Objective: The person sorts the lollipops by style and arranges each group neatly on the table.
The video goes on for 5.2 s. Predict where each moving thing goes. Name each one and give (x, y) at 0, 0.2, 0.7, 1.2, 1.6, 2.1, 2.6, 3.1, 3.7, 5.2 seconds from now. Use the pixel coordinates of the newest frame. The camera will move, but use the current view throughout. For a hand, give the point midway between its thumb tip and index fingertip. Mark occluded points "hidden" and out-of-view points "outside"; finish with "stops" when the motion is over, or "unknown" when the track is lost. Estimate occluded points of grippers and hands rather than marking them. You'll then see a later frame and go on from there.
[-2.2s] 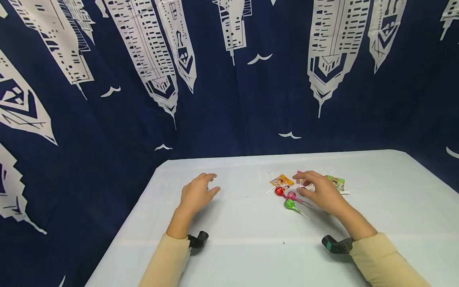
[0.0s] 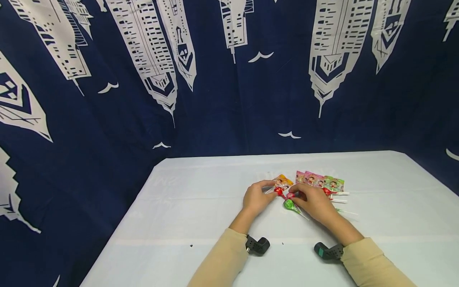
red round lollipop: (280, 192) (280, 192) (279, 193) (277, 193) (275, 190) (269, 185) (250, 181) (229, 181) (210, 182) (210, 185)
left hand: (281, 187) (283, 189) (283, 191) (282, 192) (279, 189) (274, 183) (256, 177) (235, 178) (216, 178) (214, 180)

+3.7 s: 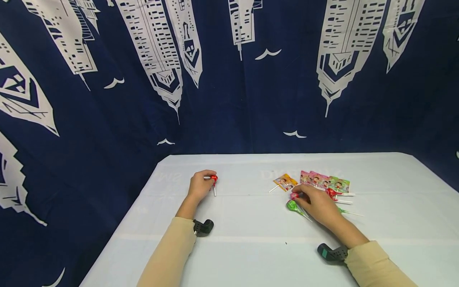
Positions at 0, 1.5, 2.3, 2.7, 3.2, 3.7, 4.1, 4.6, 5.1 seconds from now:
pink round lollipop: (294, 195) (295, 194) (275, 179) (257, 177) (240, 183) (227, 183) (223, 182) stops
right hand: (299, 196) (298, 192) (278, 177) (262, 175) (243, 181) (231, 180) (228, 179) stops

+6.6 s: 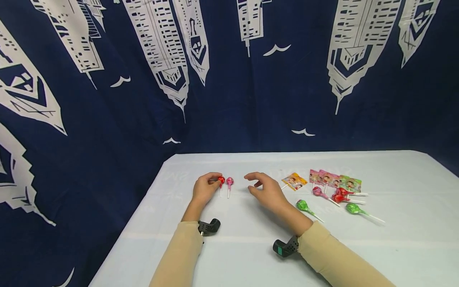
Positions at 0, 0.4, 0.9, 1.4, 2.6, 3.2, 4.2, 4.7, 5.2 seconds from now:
pink round lollipop: (318, 191) (318, 191) (318, 191) (318, 191) (318, 191) (318, 191) (312, 183) (307, 181) (294, 180)
right hand: (252, 182) (268, 185) (286, 182) (304, 180) (317, 191) (317, 191) (313, 183) (310, 180) (297, 178)

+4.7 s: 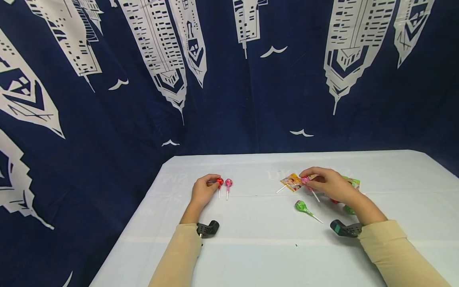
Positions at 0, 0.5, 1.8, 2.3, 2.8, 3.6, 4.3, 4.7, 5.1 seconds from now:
pink round lollipop: (306, 182) (292, 181) (257, 179) (246, 182) (239, 184) stops
right hand: (308, 181) (295, 179) (261, 177) (249, 180) (244, 182) stops

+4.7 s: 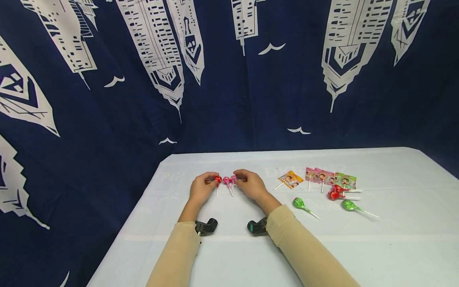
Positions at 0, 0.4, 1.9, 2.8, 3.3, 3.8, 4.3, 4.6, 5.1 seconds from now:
green round lollipop: (299, 204) (299, 204) (299, 204) (299, 204) (299, 204) (297, 203) (292, 198) (288, 193) (281, 189)
right hand: (239, 177) (241, 177) (282, 185) (300, 201) (300, 203) (298, 202) (294, 197) (291, 192) (283, 187)

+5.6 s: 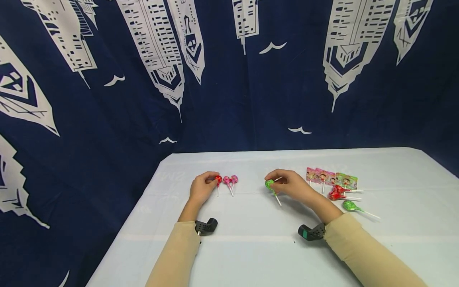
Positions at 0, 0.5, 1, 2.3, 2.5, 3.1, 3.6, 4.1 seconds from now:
green round lollipop: (270, 185) (262, 185) (254, 184) (242, 180) stops
right hand: (273, 183) (265, 183) (257, 181) (247, 176) stops

